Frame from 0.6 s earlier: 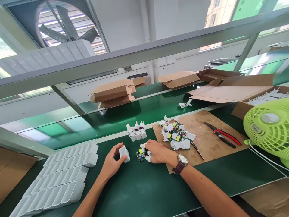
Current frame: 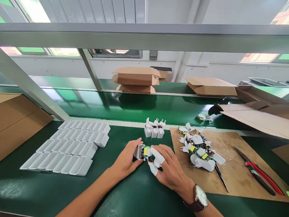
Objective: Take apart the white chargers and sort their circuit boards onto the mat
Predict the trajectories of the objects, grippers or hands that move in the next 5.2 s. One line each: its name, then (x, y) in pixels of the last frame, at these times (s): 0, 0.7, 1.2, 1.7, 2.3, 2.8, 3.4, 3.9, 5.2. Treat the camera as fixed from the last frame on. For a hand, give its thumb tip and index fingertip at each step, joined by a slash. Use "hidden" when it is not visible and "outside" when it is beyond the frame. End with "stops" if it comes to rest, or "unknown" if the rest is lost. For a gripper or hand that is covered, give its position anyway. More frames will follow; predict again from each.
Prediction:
white charger shell: (138, 152) (139, 152) (139, 153) (140, 153) (138, 157) (139, 152) (137, 156) (137, 154) (147, 157)
left hand: (142, 156)/(142, 140) (140, 157)/(143, 141) (142, 157)/(143, 142) (142, 158)/(143, 142) (143, 157)/(143, 138) (147, 164)/(138, 134) (143, 157)/(140, 139) (145, 159)/(142, 141) (148, 165)/(145, 146)
right hand: (156, 159)/(151, 148) (158, 160)/(149, 147) (158, 161)/(150, 147) (158, 161)/(148, 149) (152, 160)/(145, 153) (153, 161)/(145, 158) (149, 160)/(144, 154) (149, 159)/(144, 153) (150, 153)/(144, 153)

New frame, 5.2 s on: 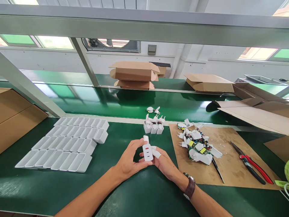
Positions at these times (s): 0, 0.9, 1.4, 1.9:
white charger shell: (148, 153) (142, 128) (144, 129) (144, 129)
circuit board with white plug: (153, 110) (153, 110) (145, 105) (138, 101)
left hand: (148, 160)/(145, 142) (139, 131)/(136, 120) unknown
right hand: (150, 148)/(144, 149) (150, 157)/(144, 150) (149, 162)/(142, 154) (151, 154)/(145, 149)

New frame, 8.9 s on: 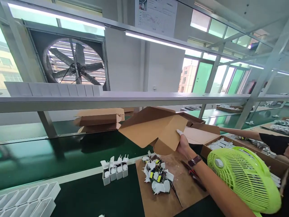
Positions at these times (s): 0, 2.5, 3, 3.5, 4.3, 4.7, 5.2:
circuit board with white plug: hidden outside outside outside outside outside (109, 193)
white charger shell: hidden hidden hidden hidden (92, 202) (94, 203) (93, 209)
flattened cardboard box: (154, 128) (161, 112) stops
right hand: (174, 130)/(171, 129) (164, 118)/(162, 118) unknown

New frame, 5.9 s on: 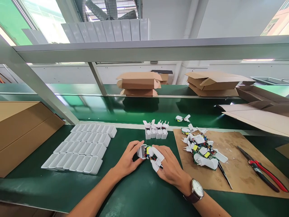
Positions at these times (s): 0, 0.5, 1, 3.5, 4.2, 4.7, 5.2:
white charger shell: (142, 151) (142, 152) (143, 153) (140, 153) (141, 152) (146, 152) (148, 155)
left hand: (141, 155)/(144, 142) (141, 155)/(145, 143) (142, 156)/(145, 143) (148, 165)/(140, 136) (145, 158)/(143, 142) (148, 166)/(139, 140) (147, 162)/(142, 145)
right hand: (158, 159)/(151, 148) (159, 160)/(151, 148) (159, 159)/(151, 146) (152, 159)/(145, 157) (153, 161)/(146, 154) (151, 154)/(148, 149) (150, 154)/(146, 152)

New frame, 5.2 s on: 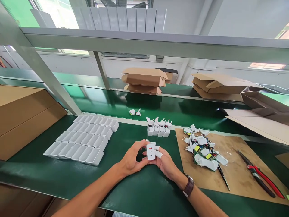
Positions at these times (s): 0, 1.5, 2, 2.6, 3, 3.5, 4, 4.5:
white charger shell: (151, 151) (146, 130) (146, 130) hidden hidden hidden hidden hidden
circuit board with white plug: (134, 112) hidden (137, 113) (148, 155) (148, 155) (149, 155) (148, 161) (148, 157)
row of white chargers: (158, 130) (158, 130) (158, 130) (159, 131) (157, 113) (160, 119) stops
white charger shell: hidden hidden hidden hidden hidden hidden (114, 126) (143, 137)
left hand: (148, 157)/(145, 141) (135, 112)/(133, 108) (134, 103)/(130, 108) (148, 132)/(141, 125) (148, 113)/(144, 110) (137, 111)/(132, 104) (117, 130)/(116, 130) (143, 142)/(144, 140)
right hand: (152, 150)/(148, 148) (157, 150)/(152, 145) (161, 148)/(156, 141) (164, 136)/(165, 128) (161, 119)/(162, 113) (149, 148)/(148, 140) (158, 168)/(148, 160) (153, 163)/(147, 151)

